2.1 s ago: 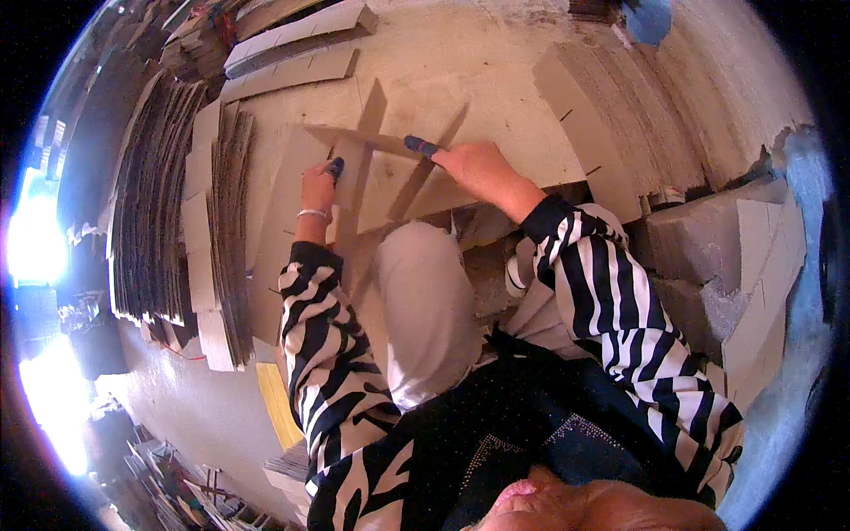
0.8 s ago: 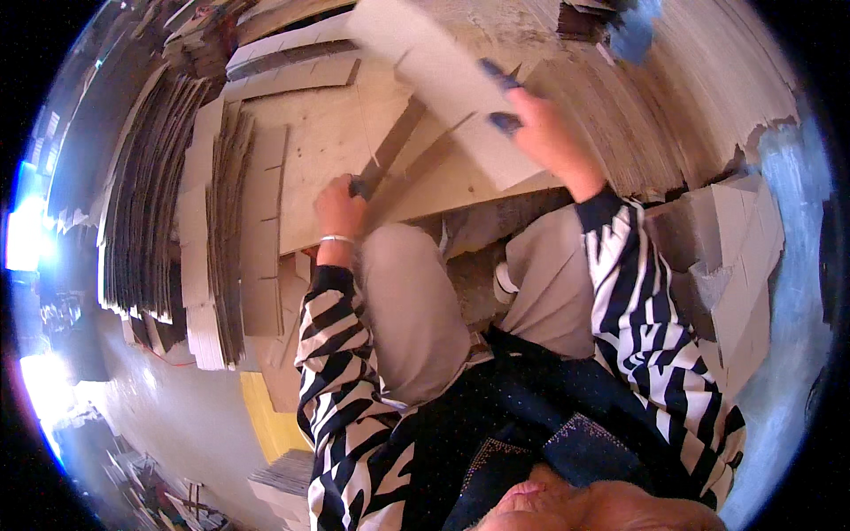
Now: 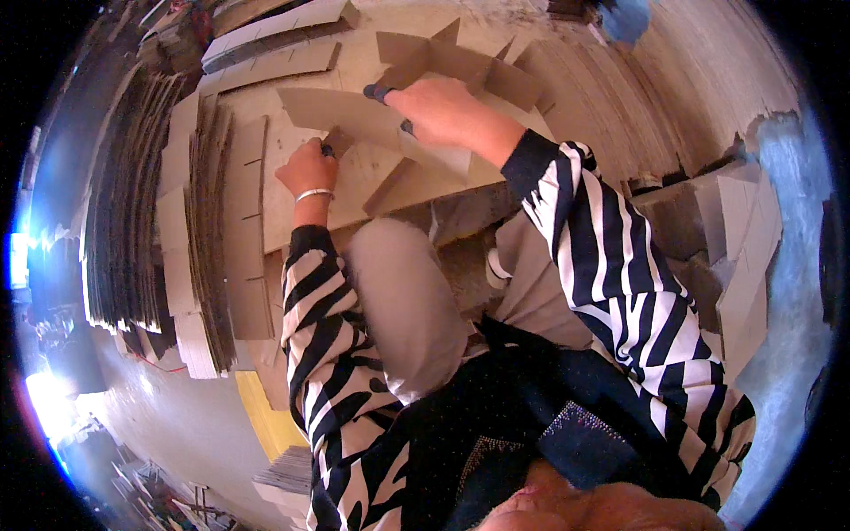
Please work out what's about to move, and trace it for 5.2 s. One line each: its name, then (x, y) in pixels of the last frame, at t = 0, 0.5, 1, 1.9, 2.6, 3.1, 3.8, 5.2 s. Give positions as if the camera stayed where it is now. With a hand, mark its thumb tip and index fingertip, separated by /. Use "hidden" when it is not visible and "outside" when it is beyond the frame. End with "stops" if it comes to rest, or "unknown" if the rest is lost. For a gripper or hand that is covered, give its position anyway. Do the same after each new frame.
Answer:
long slotted cardboard strip: (341, 139) (342, 135) (342, 135) (378, 105) (358, 133) (358, 131) (355, 134) (175, 193)
long slotted cardboard strip: (396, 179) (408, 159) (450, 117) (424, 149) (411, 175) (408, 171) (412, 171) hidden
short slotted cardboard strip: (461, 64) (461, 64) (461, 64) (463, 82) hidden hidden hidden hidden
short slotted cardboard strip: (372, 123) (383, 112) (376, 143) (356, 195) (366, 192) (367, 195) (365, 192) hidden
short slotted cardboard strip: hidden hidden hidden (569, 119) (408, 87) (400, 107) (409, 131) hidden
short slotted cardboard strip: hidden hidden hidden hidden (495, 75) (495, 75) (436, 69) (411, 99)
left hand: (323, 155)/(320, 150) (372, 187)/(375, 178) (368, 194)/(372, 183) (339, 142)/(334, 138) (334, 152)/(330, 149) (332, 154)/(330, 149) (334, 142)/(328, 134) (195, 259)/(184, 235)
right hand: (417, 121)/(400, 108) (423, 108)/(406, 92) (431, 165)/(417, 152) (599, 133)/(599, 113) (469, 108)/(478, 91) (465, 151)/(450, 136) (495, 116)/(490, 102) (476, 127)/(468, 111)

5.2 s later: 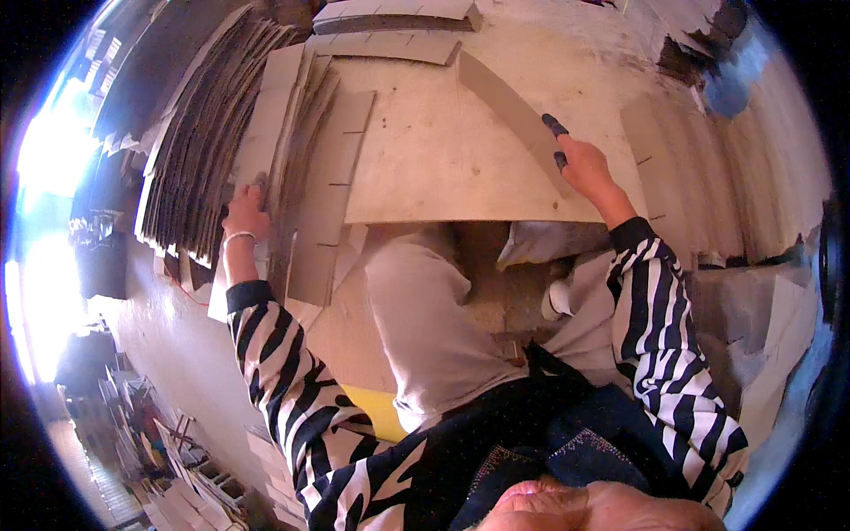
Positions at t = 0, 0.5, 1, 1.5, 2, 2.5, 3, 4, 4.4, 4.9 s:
short slotted cardboard strip: (518, 117) (514, 112) (438, 109) (472, 133) (500, 116) (453, 121) (485, 130) (574, 109) stops
long slotted cardboard strip: hidden (368, 193) (400, 218) (466, 201) (484, 194) (465, 195) (480, 190) (472, 187) stops
long slotted cardboard strip: hidden hidden hidden hidden (395, 194) (397, 174) (429, 161) (482, 124) (453, 153) (445, 143)
short slotted cardboard strip: hidden hidden hidden hidden hidden hidden (658, 172) (621, 90) (484, 132) (474, 137)
left hand: (268, 207)/(262, 181) (389, 210)/(380, 184) (413, 188)/(415, 179) (452, 177)/(455, 168) (407, 231)/(401, 206) (384, 171)/(383, 165) (418, 154)/(424, 148) (419, 168)/(421, 160) (432, 163)/(428, 157) (426, 150)/(422, 142)
right hand: (570, 159)/(566, 142) (561, 165)/(556, 151) (515, 168)/(509, 156) (526, 173)/(520, 161) (549, 170)/(538, 150) (514, 175)/(503, 167) (535, 167)/(525, 159) (657, 187)/(657, 167) (530, 163)/(531, 144) (512, 153)/(505, 133)

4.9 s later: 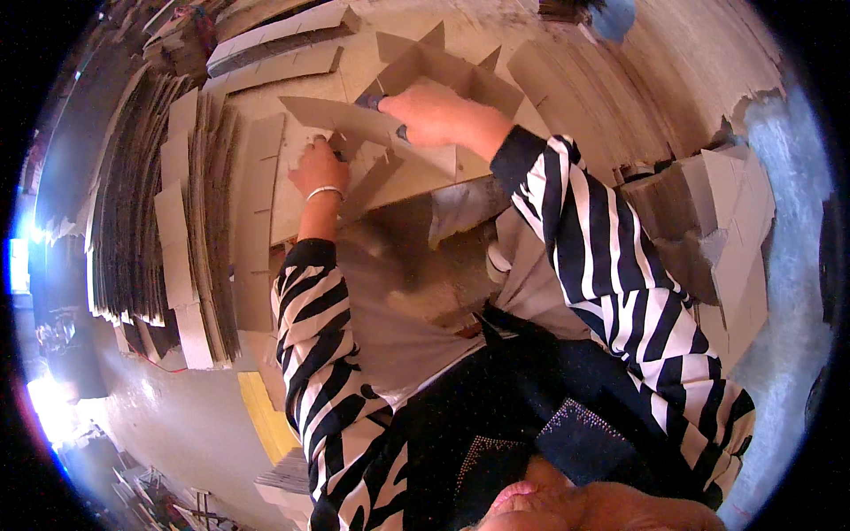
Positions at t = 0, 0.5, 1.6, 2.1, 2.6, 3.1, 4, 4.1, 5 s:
short slotted cardboard strip: (452, 69) (452, 69) (396, 53) hidden hidden hidden hidden hidden hidden
long slotted cardboard strip: (379, 175) (389, 168) (429, 138) (415, 160) (413, 161) (422, 156) hidden hidden hidden
long slotted cardboard strip: (345, 143) (330, 152) (377, 109) (367, 120) (366, 121) (366, 124) (152, 130) (162, 151) hidden
short slotted cardboard strip: (365, 126) (366, 128) (380, 166) (377, 175) (378, 174) (378, 176) hidden hidden hidden
short slotted cardboard strip: hidden hidden (454, 40) (411, 72) (410, 97) (421, 118) hidden hidden hidden
short slotted cardboard strip: hidden hidden hidden (453, 41) (453, 41) (453, 69) (414, 103) (412, 103) (386, 111)
long slotted cardboard strip: hidden hidden hidden hidden hidden hidden (260, 209) (260, 209) (320, 225)
left hand: (329, 155)/(323, 149) (373, 187)/(371, 173) (348, 139)/(345, 133) (342, 146)/(340, 129) (345, 144)/(342, 139) (329, 140)/(321, 128) (164, 218)/(153, 183) (172, 235)/(160, 203) (341, 241)/(333, 223)
right hand: (406, 130)/(395, 113) (409, 134)/(394, 115) (513, 77)/(517, 74) (469, 83)/(470, 68) (476, 127)/(464, 115) (514, 78)/(517, 69) (463, 123)/(456, 106) (462, 124)/(456, 108) (451, 139)/(442, 128)

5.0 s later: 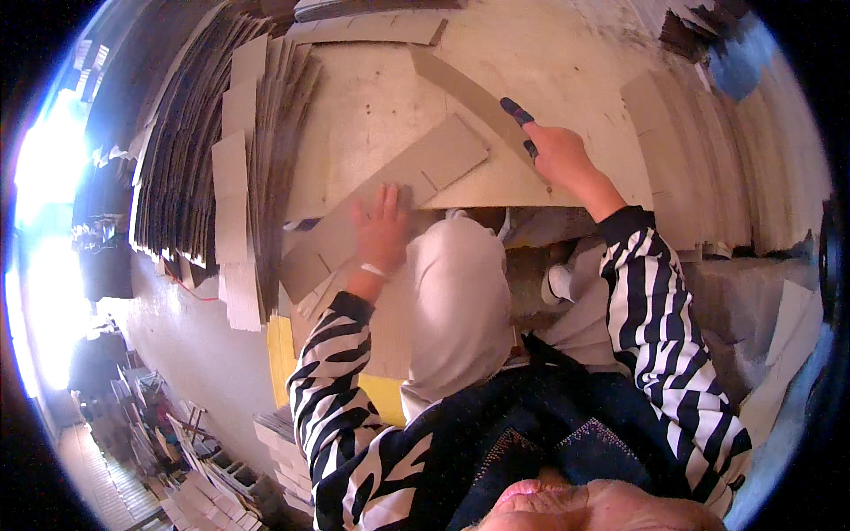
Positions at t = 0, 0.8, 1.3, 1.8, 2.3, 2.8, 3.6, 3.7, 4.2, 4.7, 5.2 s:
short slotted cardboard strip: (478, 102) (439, 78) (462, 101) (461, 108) (499, 104) (471, 100) (531, 81) (555, 85) (572, 94) stops
long slotted cardboard strip: (385, 202) (441, 163) (475, 175) (471, 165) (498, 173) (487, 180) (521, 164) (533, 158) (471, 182) stops
long slotted cardboard strip: hidden (420, 158) (420, 158) (420, 158) (403, 177) (379, 151) (453, 136) (463, 131) (466, 133) (448, 123) (436, 124)
short slotted cardboard strip: hidden hidden hidden hidden hidden hidden hidden (650, 146) (658, 142) (498, 90) (475, 111)
long slotted cardboard strip: hidden hidden hidden hidden hidden hidden (387, 145) (391, 145) (354, 164) stops
left hand: (403, 221)/(399, 201) (417, 141)/(422, 130) (455, 155)/(455, 151) (459, 162)/(460, 159) (416, 196)/(404, 171) (389, 142)/(389, 128) (393, 156)/(395, 143) (384, 179)/(387, 159) (409, 183)/(404, 160) (418, 146)/(414, 137) (410, 128)/(407, 124)
right hand: (539, 148)/(532, 134) (505, 140)/(494, 129) (521, 145)/(512, 136) (530, 154)/(515, 139) (553, 150)/(542, 127) (533, 145)/(520, 133) (559, 129)/(548, 114) (577, 126)/(567, 111) (682, 198)/(691, 176) (545, 128)/(542, 99) (531, 135)/(527, 110)

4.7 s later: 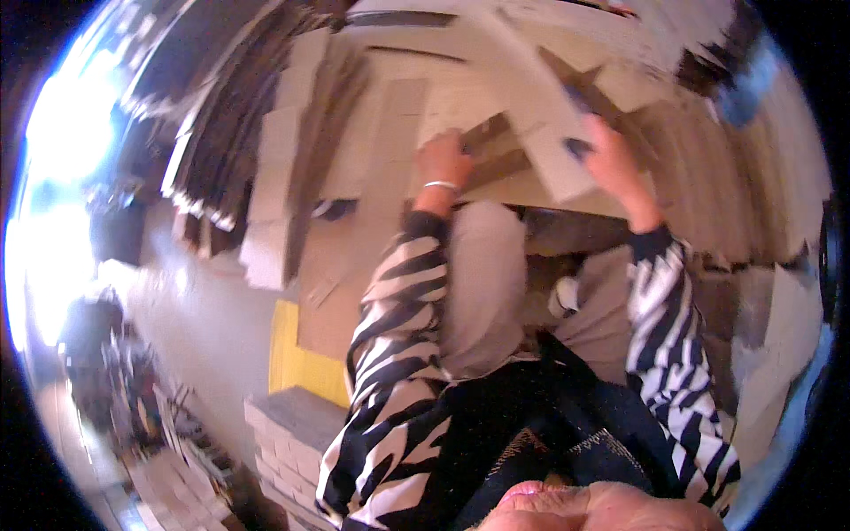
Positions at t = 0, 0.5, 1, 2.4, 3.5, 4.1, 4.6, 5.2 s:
long slotted cardboard strip: (502, 166) (502, 166) (585, 142) (575, 162) (560, 172) (560, 171) (565, 170) hidden
long slotted cardboard strip: (485, 133) (473, 134) (519, 105) (514, 116) (505, 119) (504, 120) (498, 125) (485, 69)
short slotted cardboard strip: (534, 106) (513, 121) (501, 126) (483, 181) (498, 171) (499, 169) (492, 170) hidden
short slotted cardboard strip: hidden hidden hidden (594, 86) (555, 119) (549, 116) (548, 141) hidden
short slotted cardboard strip: hidden hidden hidden (596, 125) (590, 101) (590, 101) (589, 105) (566, 112)
left hand: (453, 152)/(450, 144) (448, 136)/(445, 132) (489, 173)/(491, 157) (484, 130)/(481, 127) (484, 129)/(480, 125) (484, 128)/(480, 123) (462, 127)/(445, 116) (450, 108)/(455, 81)
right hand: (572, 144)/(571, 119) (559, 149)/(557, 127) (546, 173)/(534, 154) (641, 126)/(647, 124) (603, 178)/(600, 163) (592, 172)/(588, 157) (618, 142)/(625, 138) (616, 121)/(616, 110)

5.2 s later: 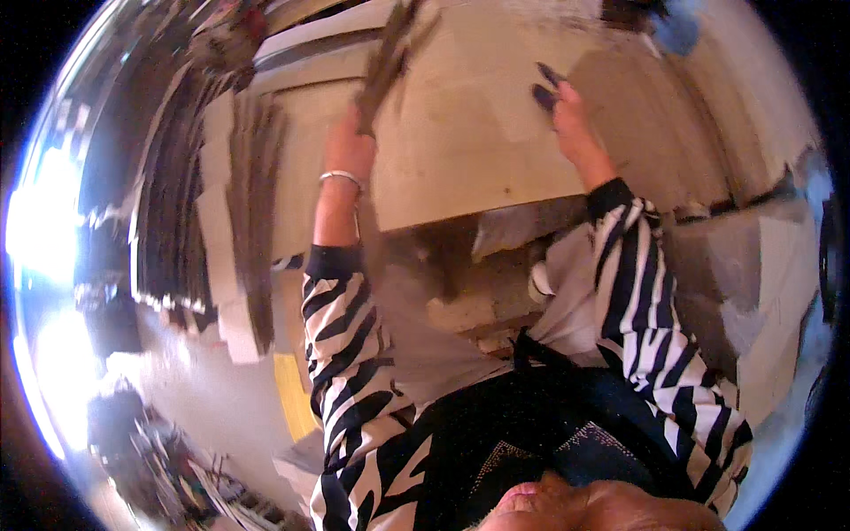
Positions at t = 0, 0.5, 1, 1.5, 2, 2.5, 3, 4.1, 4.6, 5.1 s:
long slotted cardboard strip: (379, 86) (222, 181) hidden hidden hidden hidden hidden hidden hidden hidden
short slotted cardboard strip: (482, 98) (464, 112) (443, 112) (405, 99) (394, 106) (395, 100) (483, 77) (420, 119) (490, 104) (490, 104)
long slotted cardboard strip: (336, 192) (336, 192) (333, 210) (371, 178) (405, 176) (415, 174) (462, 168) (447, 175) (442, 186) (442, 186)
long slotted cardboard strip: hidden hidden hidden (431, 167) (431, 167) (431, 167) (403, 181) (382, 156) (417, 153) (412, 137)
short slotted cardboard strip: hidden hidden hidden hidden hidden hidden (610, 131) (610, 131) (615, 130) (467, 114)
left hand: (358, 138)/(356, 107) (230, 256)/(219, 234) (355, 210)/(341, 187) (369, 211)/(365, 195) (390, 172)/(395, 166) (401, 162)/(400, 160) (411, 195)/(403, 172) (382, 147)/(381, 136) (358, 230)/(334, 212) (378, 170)/(377, 160)
right hand: (540, 90)/(538, 76) (514, 141)/(509, 127) (512, 158)/(502, 142) (487, 154)/(478, 143) (474, 157)/(466, 150) (477, 153)/(465, 146) (527, 138)/(520, 119) (500, 151)/(490, 141) (648, 176)/(661, 144) (520, 147)/(529, 116)

